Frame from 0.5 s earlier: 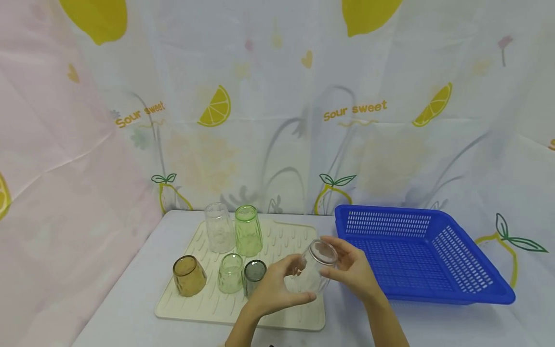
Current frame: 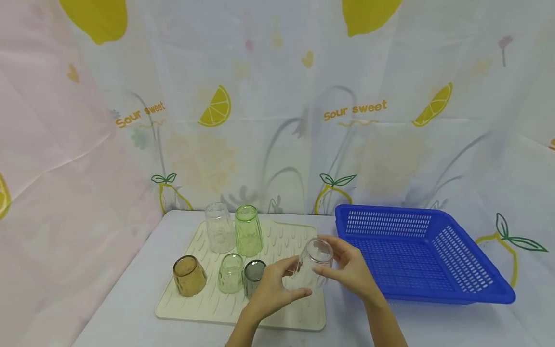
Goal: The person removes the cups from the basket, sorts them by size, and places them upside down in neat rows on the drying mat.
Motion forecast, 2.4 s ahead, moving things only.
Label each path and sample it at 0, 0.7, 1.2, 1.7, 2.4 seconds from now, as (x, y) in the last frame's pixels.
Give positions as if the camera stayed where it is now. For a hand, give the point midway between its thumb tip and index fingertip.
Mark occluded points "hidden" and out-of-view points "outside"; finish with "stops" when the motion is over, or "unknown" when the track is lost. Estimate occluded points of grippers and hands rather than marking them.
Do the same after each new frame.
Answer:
clear glass cup: (311, 266) (305, 270) (294, 276) (287, 283) (286, 284)
left hand: (302, 276) (238, 300) (178, 304) (172, 311) (171, 312)
right hand: (313, 253) (301, 259) (288, 268) (281, 276) (280, 282)

